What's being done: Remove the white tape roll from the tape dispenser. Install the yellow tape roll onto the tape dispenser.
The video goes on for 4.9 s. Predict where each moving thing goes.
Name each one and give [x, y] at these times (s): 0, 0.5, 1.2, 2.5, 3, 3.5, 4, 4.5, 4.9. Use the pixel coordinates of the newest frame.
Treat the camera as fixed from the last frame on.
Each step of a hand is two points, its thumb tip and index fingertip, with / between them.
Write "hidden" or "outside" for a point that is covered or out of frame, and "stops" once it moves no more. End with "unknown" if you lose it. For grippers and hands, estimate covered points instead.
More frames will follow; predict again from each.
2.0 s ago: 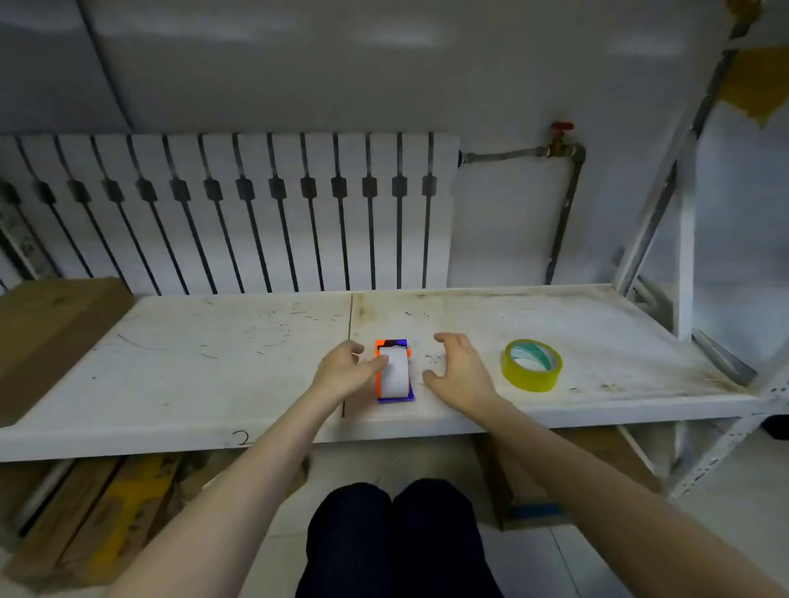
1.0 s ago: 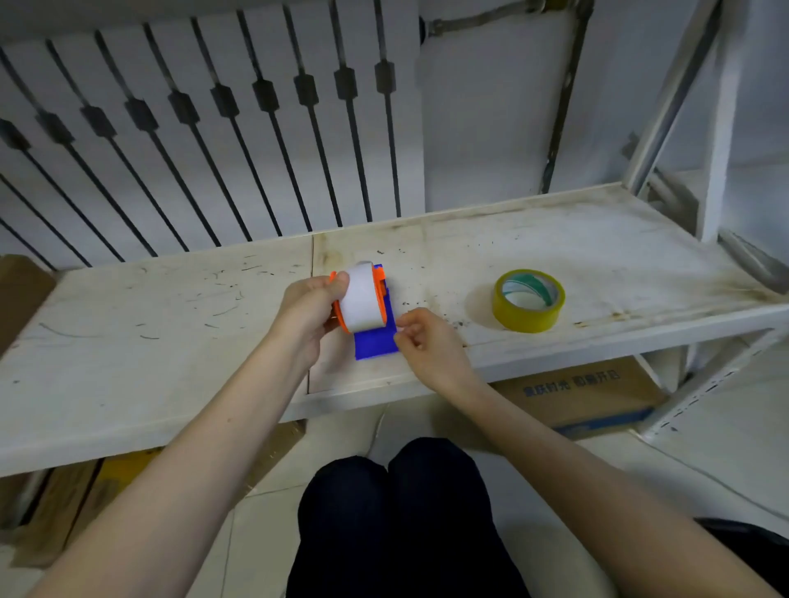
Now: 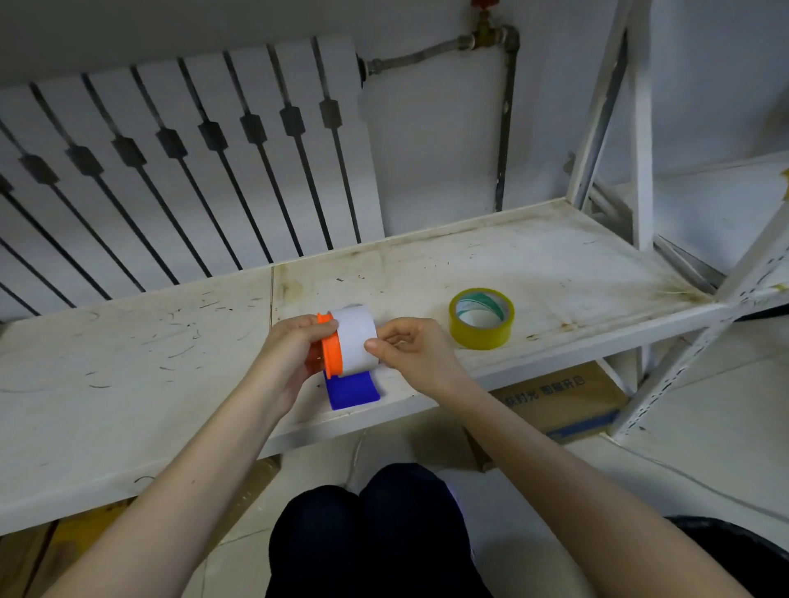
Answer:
orange and blue tape dispenser: [345, 359] [336, 357] [368, 340] [358, 327] [342, 300] [330, 293] [336, 315] [346, 349] [353, 344]
white tape roll: [354, 339] [381, 322] [563, 271] [576, 279] stops
yellow tape roll: [481, 318] [481, 318] [481, 318] [435, 290] [390, 289] [378, 298] [374, 307] [382, 337] [369, 330]
left hand: [337, 323]/[337, 327] [325, 336]/[326, 333] [357, 320]/[356, 315] [348, 325]/[351, 312] [344, 317]/[342, 298] [334, 317]/[328, 296] [333, 329]/[331, 307] [344, 328]/[340, 320] [344, 323]/[354, 312]
right hand: [367, 339]/[368, 341] [402, 320]/[399, 330] [559, 277]/[566, 286] [435, 296]/[439, 288] [394, 279]/[391, 291] [382, 293]/[377, 284] [370, 307]/[375, 267] [376, 325]/[392, 282] [375, 329]/[380, 297]

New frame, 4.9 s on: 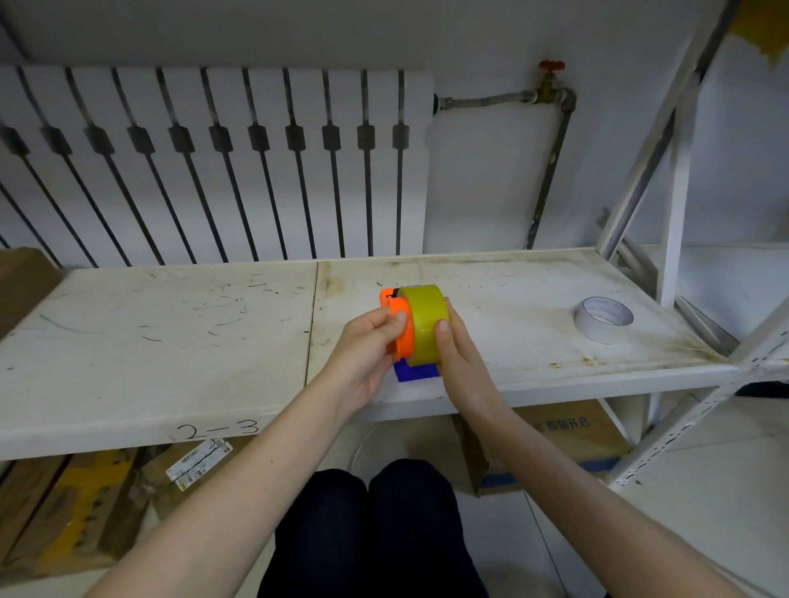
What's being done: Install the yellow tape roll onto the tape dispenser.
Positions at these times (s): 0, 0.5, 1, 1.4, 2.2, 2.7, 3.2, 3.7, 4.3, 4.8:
orange and blue tape dispenser: [407, 334] [395, 330] [407, 322] [399, 342] [399, 347] [397, 355] [398, 378] [405, 379] [400, 381] [398, 372]
yellow tape roll: [423, 324] [395, 331] [404, 342] [397, 363] [396, 369] [392, 366] [386, 377] [391, 376] [392, 369] [386, 360]
left hand: [404, 313]/[408, 308] [397, 328]/[400, 314] [407, 374]/[413, 343] [394, 385]/[402, 365] [391, 396]/[405, 369] [383, 368]/[390, 367] [388, 345]/[368, 368] [413, 361]/[393, 338] [416, 369]/[398, 353] [413, 367]/[397, 334]
right hand: [435, 322]/[435, 299] [424, 330]/[428, 311] [421, 334]/[409, 347] [416, 353]/[425, 336] [397, 331]/[392, 328] [411, 321]/[407, 329] [407, 311]/[398, 319] [396, 313]/[401, 309] [390, 310]/[382, 306] [423, 262]/[429, 254]

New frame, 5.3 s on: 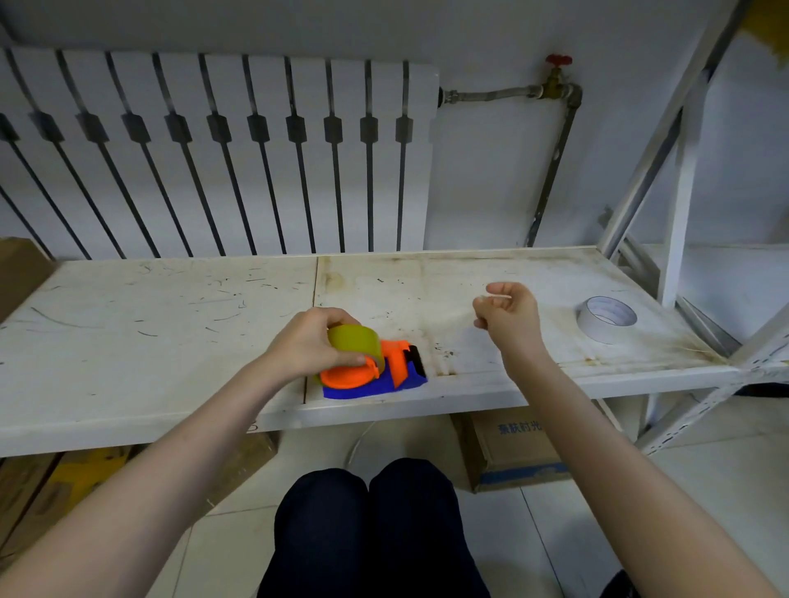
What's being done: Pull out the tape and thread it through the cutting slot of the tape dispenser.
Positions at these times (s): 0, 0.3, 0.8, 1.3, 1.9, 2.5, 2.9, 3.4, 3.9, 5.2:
orange and blue tape dispenser: [372, 366] [370, 368] [374, 371] [375, 373] [374, 373] [375, 373] [378, 366] [379, 365] [379, 365] [391, 348]
left hand: [370, 359]/[363, 330] [356, 353]/[363, 311] [400, 376]/[413, 347] [397, 380]/[407, 361] [394, 382]/[403, 369] [389, 387]/[397, 368] [390, 395]/[406, 343] [383, 389]/[412, 345] [430, 391]/[412, 349] [432, 356]/[409, 314]
right hand: [479, 300]/[486, 288] [470, 328]/[476, 320] [459, 351]/[471, 345] [443, 372]/[447, 380] [445, 368]/[446, 377] [447, 359]/[448, 366] [451, 346]/[450, 350] [451, 348]/[452, 352] [454, 362]/[458, 359] [460, 299]/[476, 273]

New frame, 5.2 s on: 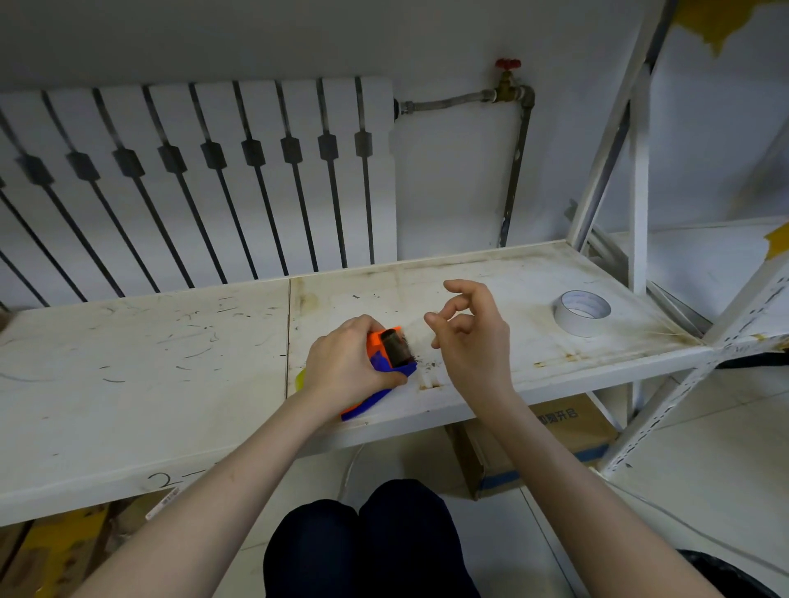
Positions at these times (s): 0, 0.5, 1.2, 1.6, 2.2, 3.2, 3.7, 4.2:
orange and blue tape dispenser: [367, 370] [368, 370] [372, 373] [371, 375] [370, 379] [372, 376] [373, 371] [383, 357]
yellow tape roll: [320, 386] [321, 386] [325, 385] [333, 368] [335, 362] [338, 362] [336, 363] [368, 377]
left hand: [410, 373]/[383, 332] [412, 370]/[385, 332] [417, 376]/[392, 335] [413, 388]/[401, 352] [396, 391]/[388, 375] [423, 391]/[405, 362] [421, 387]/[407, 349] [409, 362]/[397, 320]
right hand: [431, 313]/[445, 285] [432, 311]/[434, 300] [439, 318]/[443, 324] [450, 354]/[454, 359] [450, 374]/[451, 381] [455, 353]/[459, 357] [454, 352]/[458, 359] [446, 314]/[440, 314]

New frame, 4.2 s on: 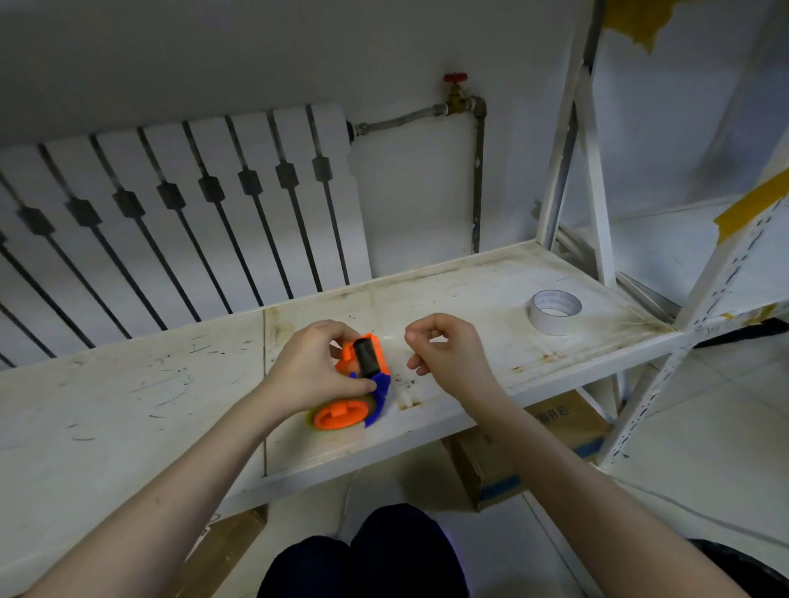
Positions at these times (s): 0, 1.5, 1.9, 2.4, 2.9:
orange and blue tape dispenser: [353, 383] [332, 388] [324, 385] [331, 374] [403, 334]
yellow tape roll: [339, 406] [327, 410] [320, 411] [327, 397] [408, 356]
left hand: [379, 386]/[364, 343] [335, 394]/[325, 346] [336, 377]/[321, 343] [337, 335]/[301, 335] [321, 347]/[313, 356]
right hand: [412, 332]/[406, 332] [357, 354]/[356, 367] [339, 373]/[334, 342] [310, 440]/[347, 348] [400, 347]/[418, 323]

